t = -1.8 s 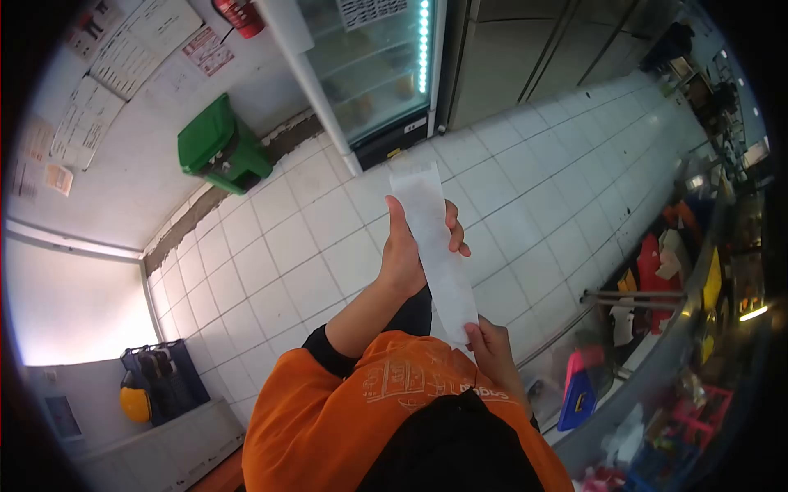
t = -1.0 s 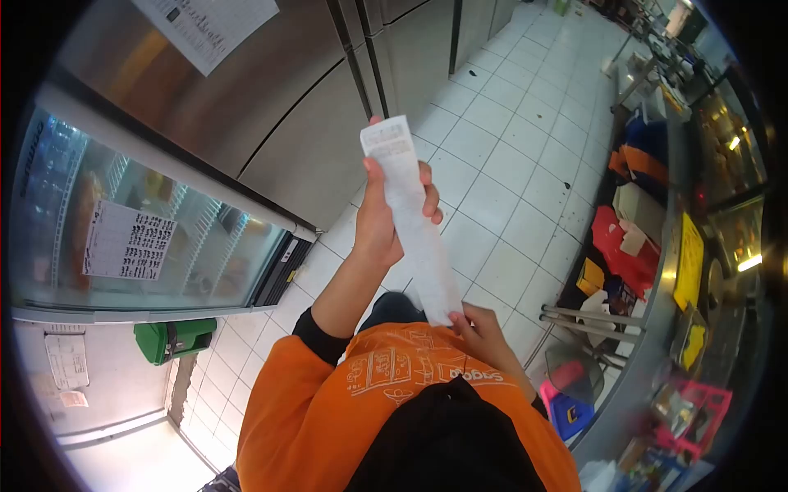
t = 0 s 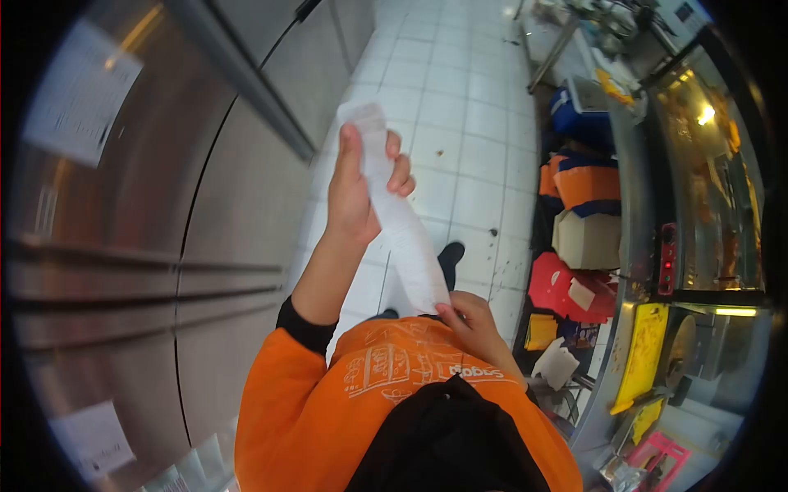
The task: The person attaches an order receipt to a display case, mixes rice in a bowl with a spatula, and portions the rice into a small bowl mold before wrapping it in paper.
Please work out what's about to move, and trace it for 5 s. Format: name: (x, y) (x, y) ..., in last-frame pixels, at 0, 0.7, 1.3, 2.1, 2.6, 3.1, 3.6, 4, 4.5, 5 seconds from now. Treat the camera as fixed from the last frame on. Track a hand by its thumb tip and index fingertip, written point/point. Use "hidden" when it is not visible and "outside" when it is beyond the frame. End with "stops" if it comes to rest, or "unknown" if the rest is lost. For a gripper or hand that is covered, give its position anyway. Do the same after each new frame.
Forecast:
long white order receipt: (399, 215) (522, 89) (556, 39) (617, 48) (650, 58) hidden hidden hidden hidden hidden
white paper receipt: hidden (600, 59) (600, 59) (601, 67) (694, 33) hidden hidden hidden hidden hidden
left hand: (346, 124)/(380, 126) (518, 89)/(517, 93) (562, 32)/(563, 33) (593, 78)/(599, 84) (645, 46)/(647, 44) unknown
right hand: (439, 308)/(442, 306) (544, 74)/(538, 75) (609, 68)/(614, 65) (619, 79)/(624, 86) unknown

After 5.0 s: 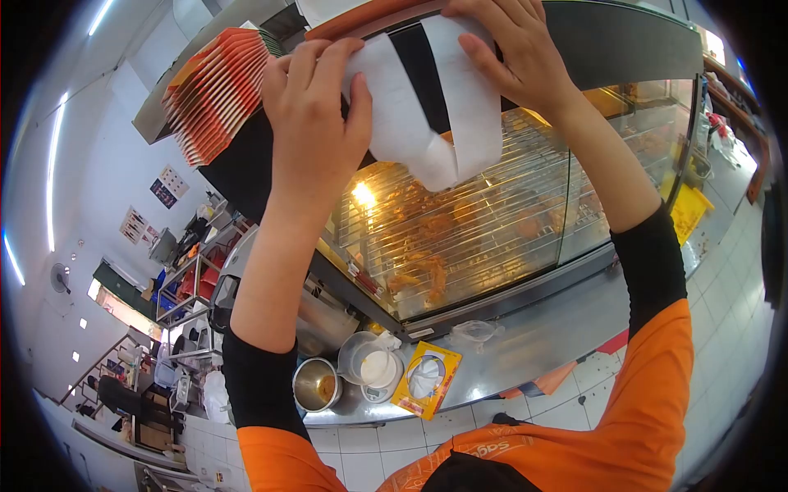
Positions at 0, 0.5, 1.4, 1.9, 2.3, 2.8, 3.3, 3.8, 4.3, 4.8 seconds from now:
white paper receipt: (470, 96) (418, 111) hidden hidden hidden hidden hidden hidden hidden hidden
white plastic rice spatula: (243, 400) (243, 400) (243, 400) (241, 398) (218, 401) (229, 403) (228, 396) (222, 403) (230, 411) (220, 400)
left hand: (360, 77)/(356, 43) (559, 400)/(581, 367) outside (234, 465)/(235, 461) (226, 416)/(231, 412) (236, 422)/(236, 414) (232, 420)/(234, 408) (235, 420)/(241, 410) (227, 404)/(231, 397) (229, 409)/(233, 400)
right hand: (465, 41)/(459, 6) (473, 46)/outside (298, 474)/(288, 477) (249, 398)/(250, 396) (220, 394)/(224, 393) (233, 405)/(236, 404) (231, 396)/(235, 396) (227, 411)/(228, 407) (234, 416)/(237, 414) (221, 404)/(228, 404)

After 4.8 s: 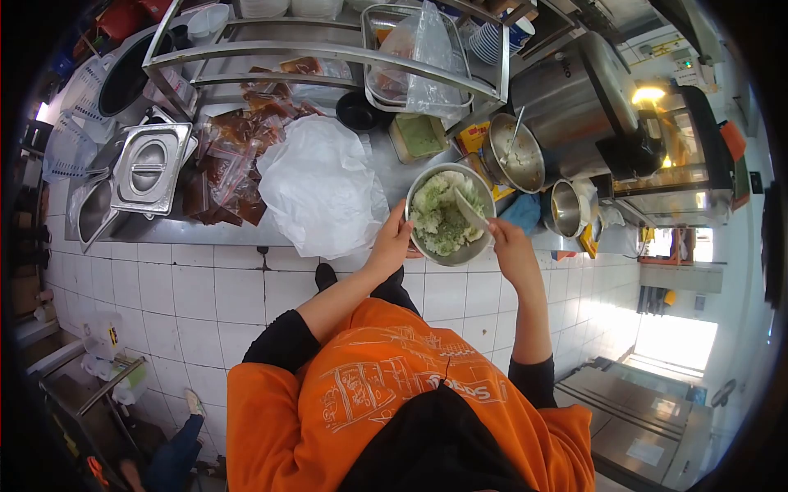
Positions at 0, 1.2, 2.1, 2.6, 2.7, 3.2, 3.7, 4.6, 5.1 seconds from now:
white plastic rice spatula: (470, 212) (457, 236) (463, 224) (444, 222) (444, 229) (447, 232) (451, 242) (457, 216) (454, 228)
left hand: (411, 224)/(408, 200) (421, 205)/(417, 190) (414, 224)/(405, 198) (418, 223)/(406, 198) (419, 226)/(406, 200) (422, 234)/(409, 208) (434, 243)/(419, 216) (422, 229)/(414, 226) (425, 234)/(416, 232)
right hand: (493, 225)/(489, 222) (476, 260)/(471, 260) (484, 242)/(481, 235) (458, 250)/(451, 240) (465, 253)/(458, 247) (458, 246)/(454, 242) (474, 231)/(474, 230) (464, 230)/(461, 227) (474, 256)/(469, 256)

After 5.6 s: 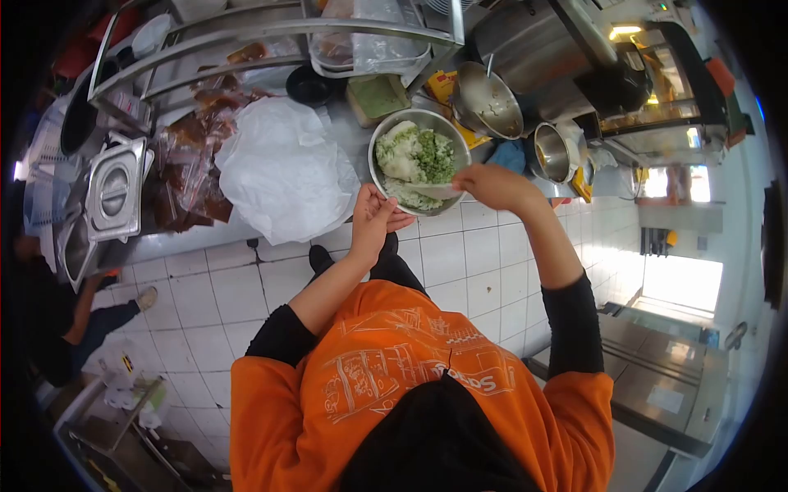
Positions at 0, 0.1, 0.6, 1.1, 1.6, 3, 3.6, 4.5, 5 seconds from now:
steel bowl of rice with green seasoning: (420, 162) (418, 161) (407, 168) (404, 159) (406, 163) (410, 163) (410, 161) (407, 156) (420, 173)
white plastic rice spatula: (432, 191) (425, 206) (419, 188) (397, 187) (403, 205) (425, 189) (400, 180) (388, 170) (416, 205)
left hand: (395, 195)/(384, 196) (394, 198)/(385, 199) (388, 208)/(380, 208) (387, 201)/(379, 197) (358, 143)/(351, 134) (377, 193)/(371, 190) (366, 156)/(361, 147) (368, 176)/(352, 154) (380, 192)/(370, 167)
right hand: (461, 187)/(457, 186) (449, 205)/(446, 200) (448, 190)/(444, 195) (422, 209)/(415, 201) (440, 209)/(433, 206) (462, 198)/(458, 193) (425, 187)/(422, 187) (420, 196)/(402, 177) (435, 223)/(421, 204)

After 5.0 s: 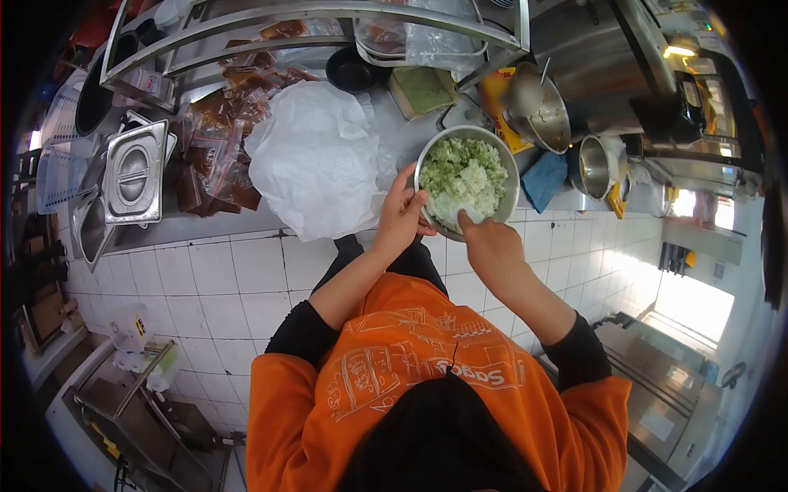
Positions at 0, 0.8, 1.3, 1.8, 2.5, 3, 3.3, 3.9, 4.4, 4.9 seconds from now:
steel bowl of rice with green seasoning: (465, 181) (467, 186) (463, 181) (464, 183) (458, 168) (455, 172) (460, 169) (449, 163) stops
white plastic rice spatula: (458, 215) (472, 199) (481, 188) (448, 185) (442, 157) (449, 183) (462, 166) (450, 169) (451, 175) (452, 161)
left hand: (422, 196)/(413, 167) (424, 180)/(421, 151) (418, 181)/(412, 153) (414, 160)/(415, 144) (412, 140)/(414, 123) (413, 140)/(417, 122) (408, 150)/(412, 125) (401, 138)/(408, 130) (398, 143)/(405, 136) (406, 140)/(412, 136)
right hand: (475, 236)/(463, 214) (466, 220)/(457, 203) (516, 205)/(509, 198) (477, 210)/(463, 194) (464, 184)/(456, 172) (469, 200)/(468, 200) (488, 176)/(485, 175) (482, 192)/(472, 187) (475, 190)/(468, 183) (472, 187)/(466, 185)

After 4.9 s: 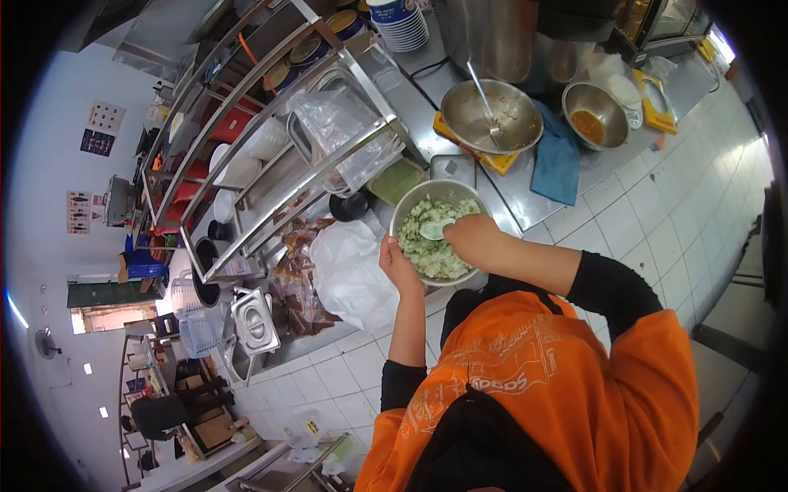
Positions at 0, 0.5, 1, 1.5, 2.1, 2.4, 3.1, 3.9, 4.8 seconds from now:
white plastic rice spatula: (435, 229) (443, 232) (451, 235) (437, 223) (438, 247) (438, 260) (429, 226) (422, 255) (428, 246)
right hand: (462, 240)/(462, 238) (469, 250)/(467, 251) (470, 230)/(470, 231) (466, 234)/(465, 232) (450, 268)/(449, 265) (460, 261)/(456, 257) (461, 235)/(455, 227) (446, 264)/(440, 253) (454, 266)/(439, 247)

